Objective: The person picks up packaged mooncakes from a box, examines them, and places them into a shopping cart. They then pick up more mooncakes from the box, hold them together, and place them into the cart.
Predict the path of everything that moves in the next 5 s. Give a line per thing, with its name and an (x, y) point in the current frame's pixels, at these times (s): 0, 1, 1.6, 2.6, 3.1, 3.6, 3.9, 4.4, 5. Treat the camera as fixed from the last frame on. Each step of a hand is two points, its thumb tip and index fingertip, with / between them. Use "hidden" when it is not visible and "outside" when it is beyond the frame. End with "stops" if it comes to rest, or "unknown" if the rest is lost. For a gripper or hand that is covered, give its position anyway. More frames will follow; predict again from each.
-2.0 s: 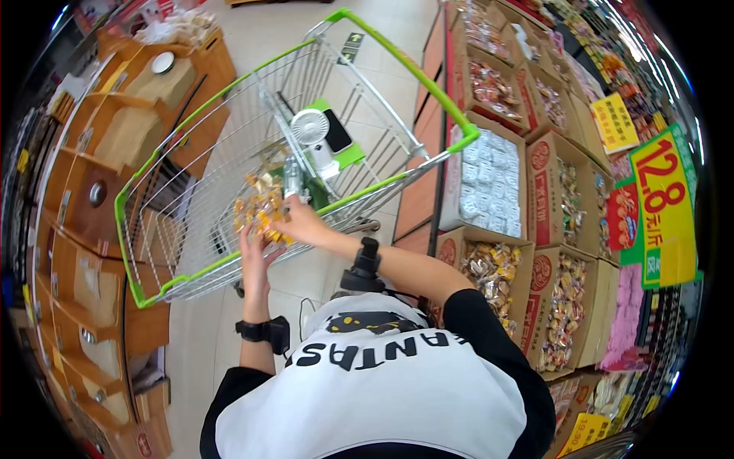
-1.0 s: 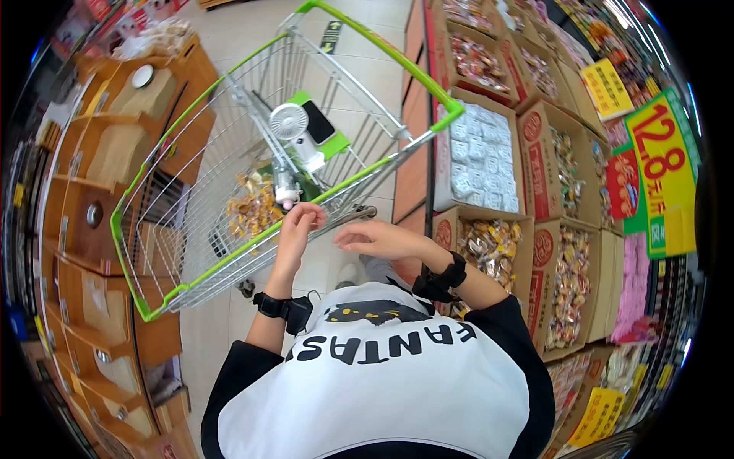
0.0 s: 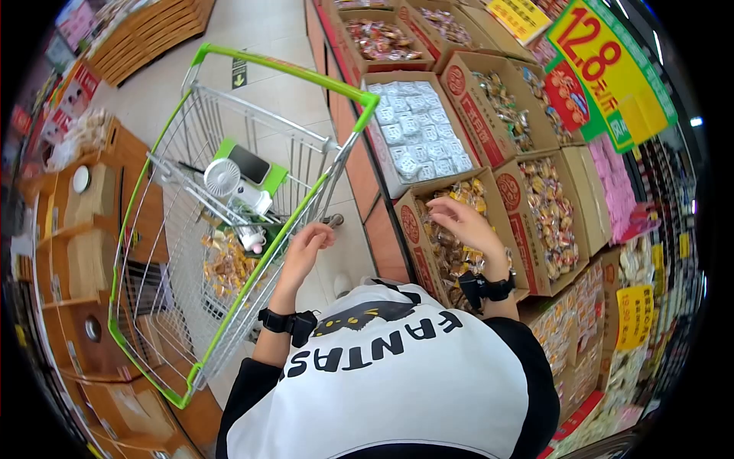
yellow-label wrapped mooncake: hidden hidden hidden hidden (463, 271) (472, 240) (461, 227) (479, 222) (488, 237)
yellow-label wrapped mooncake: hidden hidden hidden (467, 288) (469, 285) (500, 273) (501, 255) stops
left hand: (323, 232)/(331, 230) (431, 235)/(436, 239) (434, 240)/(439, 244) (454, 285)/(466, 282) (455, 268)/(459, 263) (463, 229)/(474, 217) (449, 221)/(459, 206) (464, 235)/(472, 201) (470, 245)/(493, 230)
right hand: (436, 214)/(432, 204) (501, 273)/(502, 268) (472, 285)/(473, 278) (472, 294)/(474, 291) (472, 293)/(474, 292) (516, 267)/(512, 268) (522, 253)/(517, 253) (517, 258)/(513, 258) (513, 257)/(510, 258)

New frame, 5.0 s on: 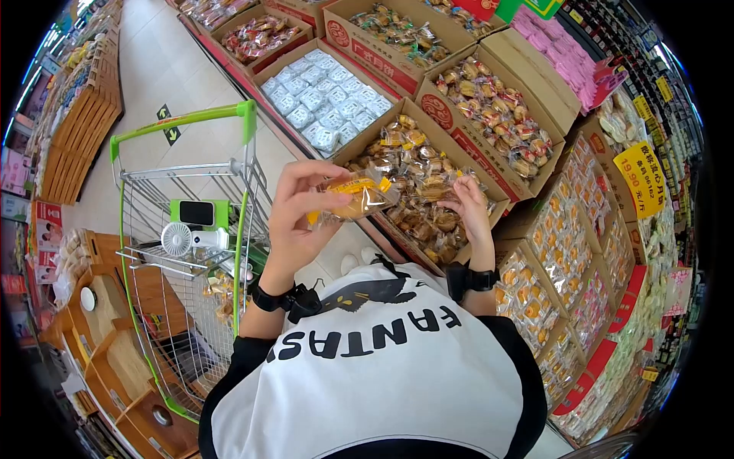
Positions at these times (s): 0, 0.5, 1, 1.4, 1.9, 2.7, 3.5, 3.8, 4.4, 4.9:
yellow-label wrapped mooncake: (356, 195) (339, 181) (337, 173) (341, 176) (353, 181) (348, 206) (255, 229) (221, 280) (230, 331) (185, 330)
yellow-label wrapped mooncake: (439, 187) (436, 183) (465, 190) (471, 201) (465, 191) (370, 213) (279, 227) (235, 271) (239, 321) hidden
left hand: (348, 210)/(347, 189) (342, 205)/(342, 209) (334, 194)/(339, 192) (336, 195)/(339, 194) (344, 207)/(349, 197) (356, 228)/(345, 162) (258, 231)/(246, 208) (214, 277)/(214, 264) (223, 332)/(225, 325) (186, 341)/(182, 336)
right hand: (458, 179)/(456, 183) (462, 174)/(455, 171) (501, 174)/(484, 179) (527, 185)/(483, 160) (473, 200)/(475, 155) (370, 213)/(371, 183) (270, 223)/(269, 207) (220, 270)/(227, 254) (229, 324)/(233, 314) (201, 318)/(190, 303)

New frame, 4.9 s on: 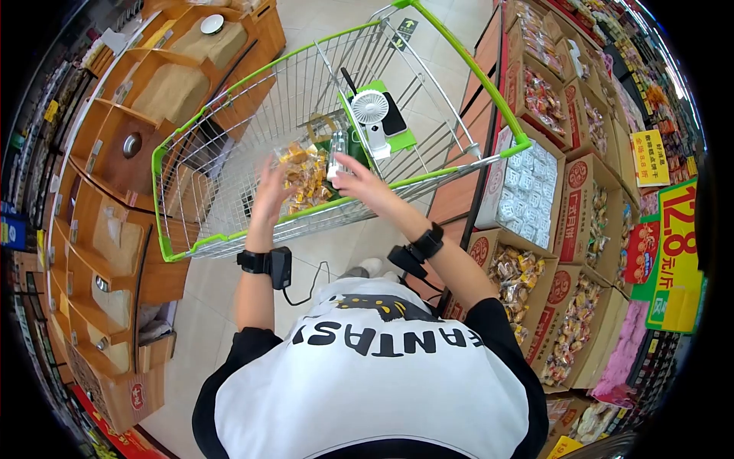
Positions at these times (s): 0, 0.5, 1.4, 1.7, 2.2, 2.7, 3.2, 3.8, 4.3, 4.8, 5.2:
yellow-label wrapped mooncake: hidden hidden hidden hidden hidden hidden (475, 335) (521, 319) (574, 313) (568, 315) (557, 324)
yellow-label wrapped mooncake: hidden hidden hidden hidden hidden hidden (500, 327) (512, 347) (542, 337) (539, 331) (534, 335)
left hand: (282, 162)/(276, 153) (381, 198)/(389, 200) (496, 262)/(496, 268) (508, 281)/(507, 288) (509, 315)/(505, 319) (481, 332)/(481, 333) (476, 332)/(482, 332) (511, 315)/(523, 318) (543, 315)/(563, 322) (536, 315)/(556, 323) (525, 319)/(541, 332)
right hand: (335, 177)/(335, 154) (427, 232)/(418, 225) (539, 330)/(536, 322) (535, 355)/(534, 348) (518, 352)/(517, 349) (505, 330)/(512, 326) (497, 329)/(506, 328) (518, 351)/(520, 348) (534, 348)/(547, 346) (539, 344)/(547, 332) (545, 339)/(544, 324)

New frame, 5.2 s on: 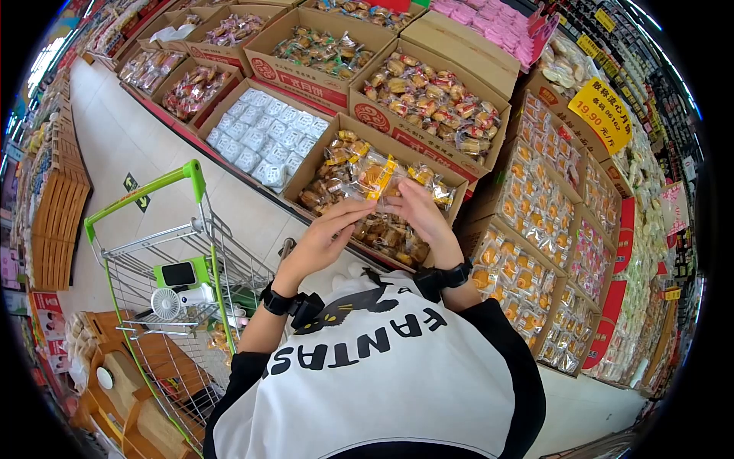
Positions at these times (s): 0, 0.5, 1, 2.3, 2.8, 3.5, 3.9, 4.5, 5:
yellow-label wrapped mooncake: (374, 176) (362, 199) (349, 203) (320, 195) (318, 195) (320, 198) (330, 221) (321, 233) (266, 256)
yellow-label wrapped mooncake: (391, 195) (375, 201) (364, 203) (365, 194) (365, 198) (365, 201) (361, 211) (340, 225) (278, 243)
left hand: (352, 226)/(374, 206) (343, 213)/(339, 182) (341, 210)/(335, 185) (312, 201)/(298, 177) (309, 201)/(297, 177) (310, 201)/(298, 179) (319, 214)/(310, 187) (316, 226)/(308, 213) (259, 262)/(250, 239)
right hand: (401, 181)/(384, 176) (375, 199)/(373, 182) (367, 205)/(361, 189) (371, 205)/(373, 168) (375, 197)/(375, 181) (376, 196)/(371, 184) (374, 196)/(369, 185) (340, 240)/(332, 204) (276, 256)/(266, 228)

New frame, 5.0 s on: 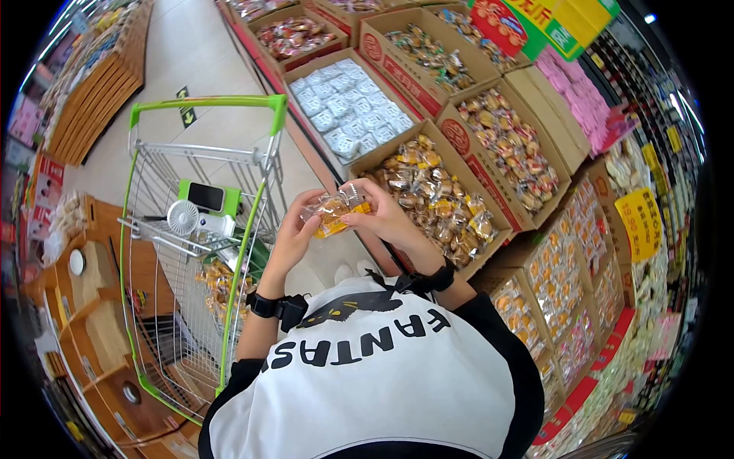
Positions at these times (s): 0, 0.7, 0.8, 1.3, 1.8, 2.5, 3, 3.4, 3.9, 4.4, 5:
yellow-label wrapped mooncake: (330, 213) (212, 298) (209, 309) (217, 322) hidden hidden hidden hidden hidden hidden hidden
yellow-label wrapped mooncake: (350, 207) (220, 282) (217, 293) (220, 309) hidden hidden hidden hidden hidden hidden hidden
left hand: (322, 216)/(322, 191) (213, 304)/(190, 292) (214, 319)/(192, 309) (209, 327)/(206, 320) (199, 325)/(195, 323) (276, 230)/(273, 230) (277, 358)/(279, 355) (293, 390)/(292, 386) (289, 389)/(288, 385) (284, 388)/(282, 384) (290, 282)/(301, 270)
right hand: (344, 217)/(342, 188) (222, 289)/(211, 263) (219, 301)/(207, 278) (215, 310)/(207, 287) (222, 288)/(213, 279) (342, 227)/(338, 221) (416, 312)/(417, 308) (437, 340)/(430, 331) (441, 329)/(435, 323) (437, 328)/(433, 322) (446, 271)/(446, 266)

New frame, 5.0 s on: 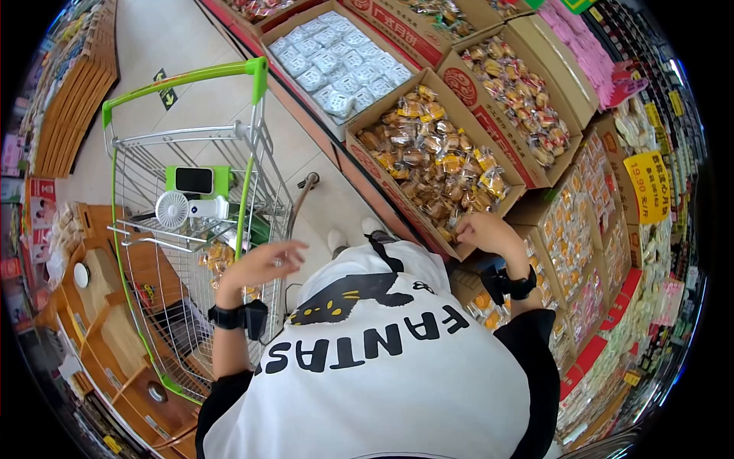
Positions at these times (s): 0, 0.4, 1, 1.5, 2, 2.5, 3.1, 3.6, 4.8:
yellow-label wrapped mooncake: hidden hidden hidden (470, 216) (436, 183) (411, 176) (405, 184) (402, 169) (375, 158)
yellow-label wrapped mooncake: hidden hidden hidden hidden hidden (495, 180) (480, 187) (473, 181) (457, 171)
left hand: (295, 266)/(306, 251) (354, 165)/(363, 157) (403, 177)/(411, 175) (407, 176)/(414, 175) (426, 175)/(434, 164) (414, 174)/(422, 159) (409, 198)/(414, 174) (398, 171)/(399, 164) (373, 154)/(378, 145)
right hand: (462, 237)/(461, 231) (482, 197)/(484, 188) (478, 198)/(477, 193) (474, 212)/(471, 204) (452, 197)/(444, 181) (496, 175)/(496, 166) (486, 185)/(490, 177) (472, 179)/(477, 170) (466, 160)/(463, 149)

